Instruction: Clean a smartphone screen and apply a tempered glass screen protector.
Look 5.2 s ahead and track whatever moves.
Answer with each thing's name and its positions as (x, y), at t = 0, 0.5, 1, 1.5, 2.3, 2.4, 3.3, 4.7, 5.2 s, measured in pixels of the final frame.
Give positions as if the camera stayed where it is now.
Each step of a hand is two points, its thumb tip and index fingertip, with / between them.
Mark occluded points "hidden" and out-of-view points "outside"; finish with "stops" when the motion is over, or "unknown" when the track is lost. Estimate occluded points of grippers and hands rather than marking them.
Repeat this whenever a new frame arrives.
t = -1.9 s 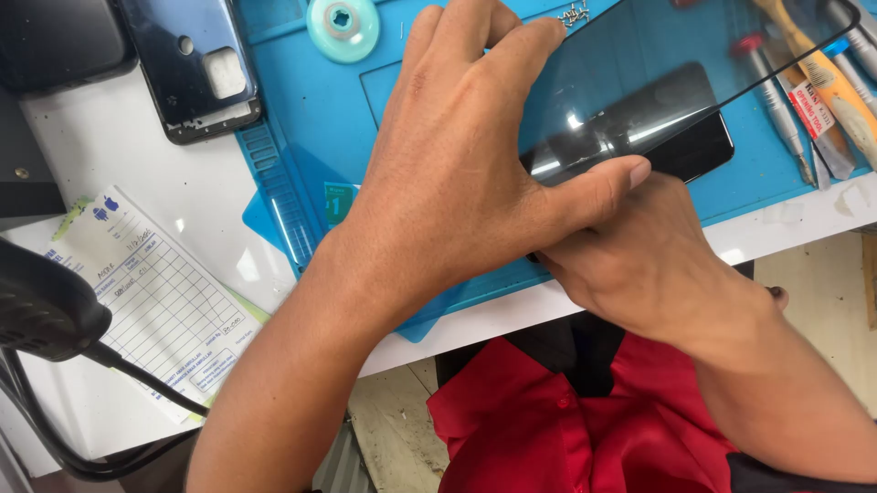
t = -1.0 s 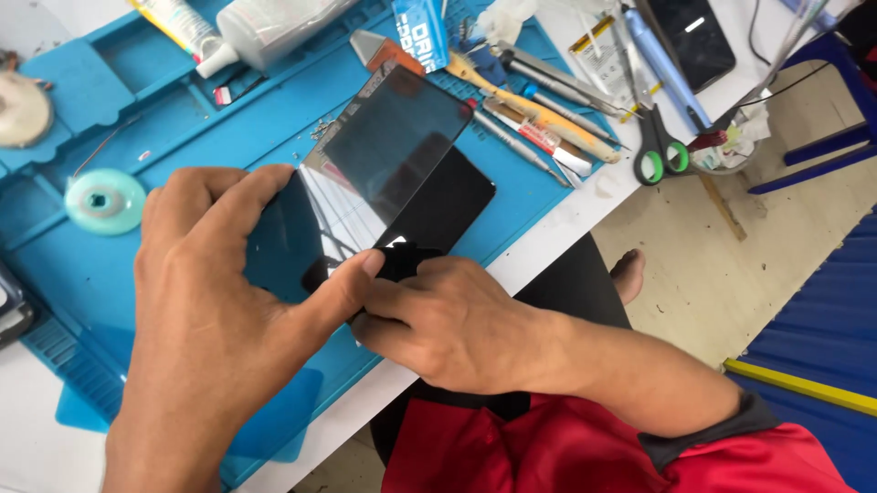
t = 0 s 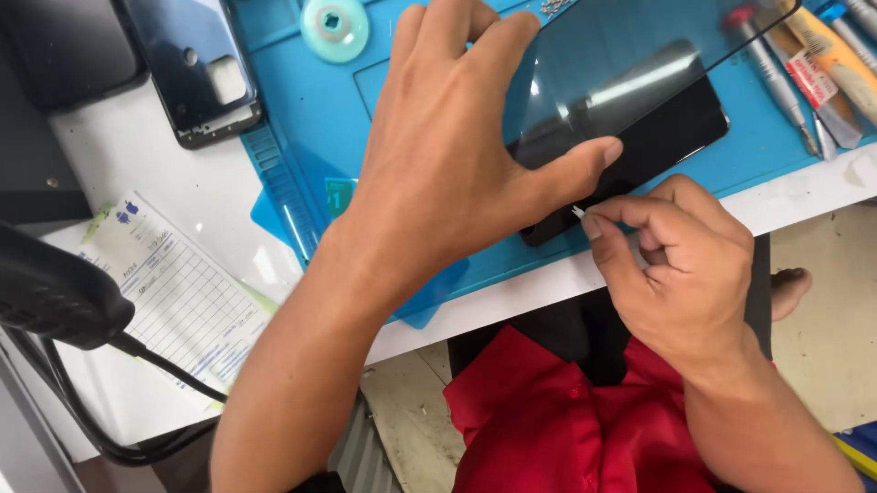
tempered glass screen protector: (637, 66) (606, 77) (608, 80) (619, 96) (624, 95) (626, 95) (628, 105) (630, 97) (628, 98)
small white cleaning wipe: (578, 212) (650, 156) (718, 102) hidden hidden hidden hidden hidden (713, 131)
left hand: (611, 145)/(530, 53) (589, 155)/(507, 79) (588, 161)/(520, 57) (597, 169)/(529, 68) (598, 177)/(535, 64) (600, 173)/(535, 65) (601, 179)/(538, 75) (603, 174)/(537, 69) (600, 180)/(533, 66)
right hand: (599, 210)/(599, 211) (536, 220)/(539, 244) (728, 98)/(733, 107) (530, 232)/(533, 246) (538, 241)/(537, 247) (536, 237)/(531, 247) (553, 233)/(558, 242) (551, 231)/(566, 255) (729, 126)/(736, 135)

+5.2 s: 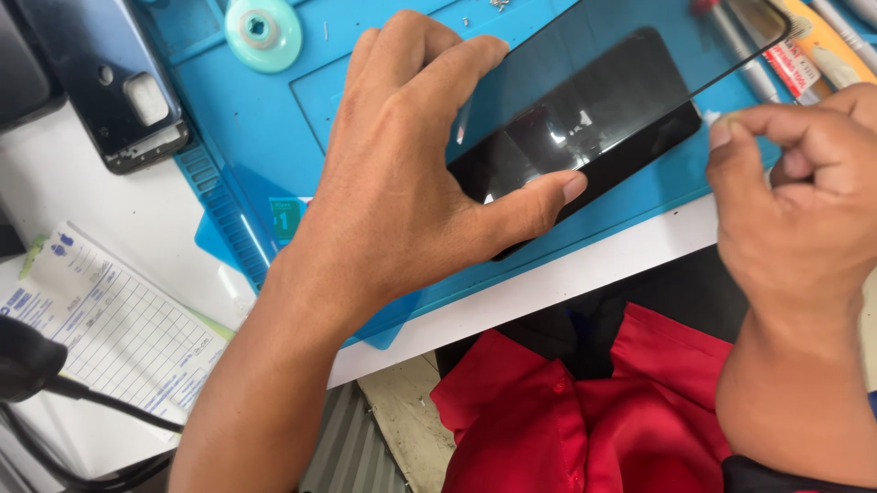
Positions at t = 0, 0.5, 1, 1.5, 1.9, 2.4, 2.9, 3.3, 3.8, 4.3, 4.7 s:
small white cleaning wipe: (711, 118) (714, 106) (717, 94) (667, 123) (629, 145) (617, 153) (605, 160) (598, 175) (650, 144) (702, 112) (681, 129)
right hand: (729, 112)/(736, 122) (516, 231)/(520, 256) (733, 89)/(731, 102) (514, 237)/(535, 262) (649, 150)/(639, 148) (540, 243)/(533, 250) (627, 161)/(620, 163) (635, 183)/(620, 185) (517, 231)/(526, 260) (717, 104)/(723, 115) (514, 240)/(533, 270)

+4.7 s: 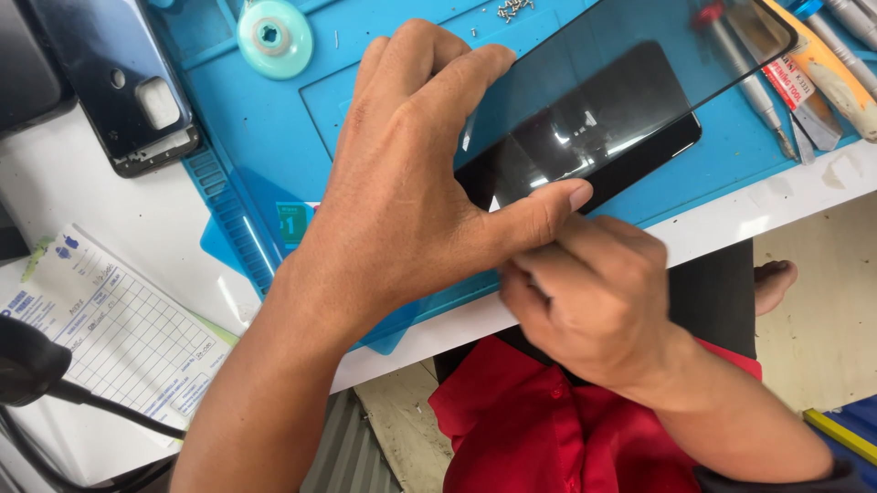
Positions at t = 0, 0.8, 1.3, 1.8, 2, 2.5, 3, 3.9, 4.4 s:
tempered glass screen protector: (619, 99) (621, 101) (617, 97) (615, 98) (619, 96) (614, 92) (592, 63) stops
small white cleaning wipe: (680, 136) (639, 168) (642, 164) (646, 159) hidden hidden hidden hidden hidden
left hand: (588, 193)/(513, 64) (586, 194)/(512, 68) (586, 193)/(513, 59) (584, 192)/(510, 72) (586, 192)/(510, 64) (586, 189)/(510, 59) (565, 157)/(482, 32) (566, 155)/(478, 46) (565, 162)/(483, 43)
right hand: (517, 244)/(536, 273) (664, 164)/(664, 182) (558, 231)/(560, 234) (673, 159)/(666, 171) (523, 246)/(543, 271) (641, 137)/(650, 148) (510, 191)/(532, 215) (581, 130)/(594, 150) (562, 151)/(594, 173)

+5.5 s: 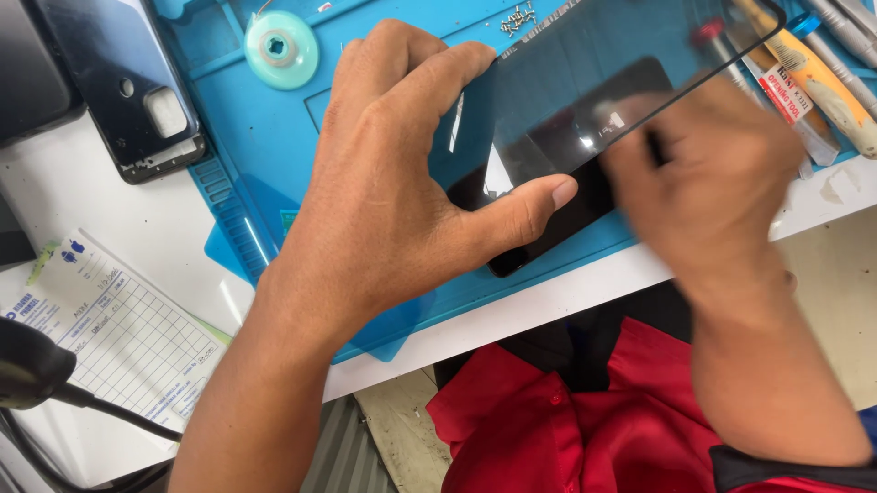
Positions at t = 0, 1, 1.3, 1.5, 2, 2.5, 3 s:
small white cleaning wipe: (604, 111) (660, 108) (676, 107) (663, 119) (631, 150) (598, 182) hidden
left hand: (568, 187)/(495, 63) (572, 193)/(499, 70) (577, 200)/(507, 75) (578, 204)/(508, 76) (572, 196)/(503, 62) (569, 188)/(502, 68) (576, 197)/(507, 66)
right hand: (627, 106)/(621, 121) (626, 134)/(641, 167) (695, 100)/(695, 115) (550, 221)/(561, 235) (582, 173)/(584, 178) (619, 184)/(615, 186) (535, 242)/(539, 244)

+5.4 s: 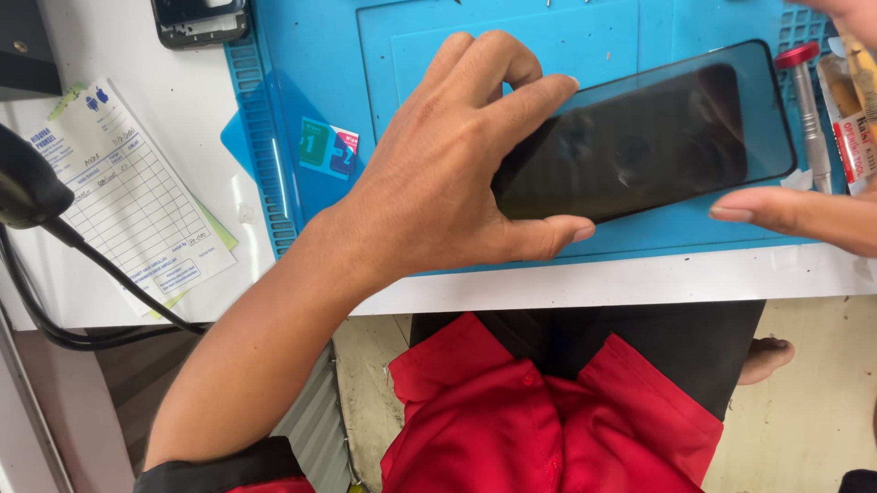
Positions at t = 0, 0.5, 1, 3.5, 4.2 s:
tempered glass screen protector: (639, 140) (648, 139) (641, 149) (624, 165) (604, 169)
left hand: (594, 226)/(569, 91) (600, 229)/(574, 98) (591, 234)/(571, 97) (517, 280)/(451, 146) (514, 257)/(480, 126)

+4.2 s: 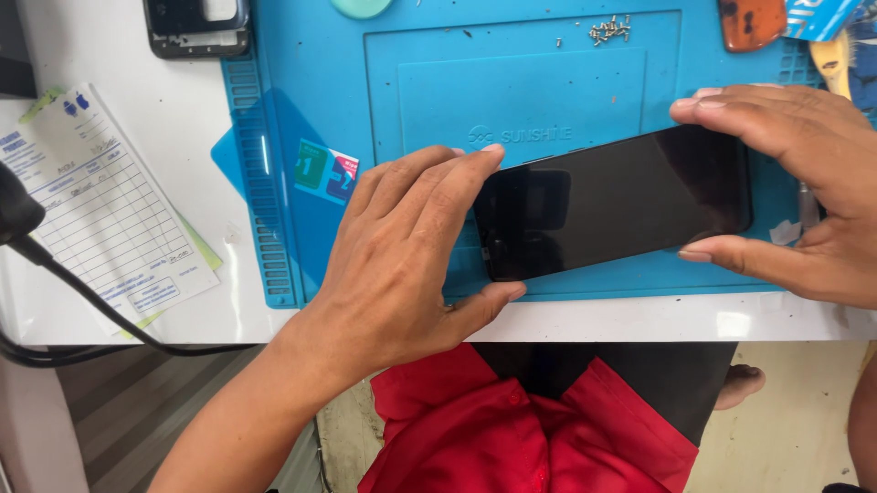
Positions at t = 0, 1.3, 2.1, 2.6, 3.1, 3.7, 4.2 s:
left hand: (517, 282)/(494, 154) (520, 288)/(487, 173) (523, 291)/(484, 172) (516, 291)/(478, 174) (516, 287)/(465, 167) (523, 293)/(454, 160) (518, 298)/(466, 162)
right hand: (684, 255)/(691, 109) (715, 245)/(713, 101) (722, 239)/(719, 102) unknown

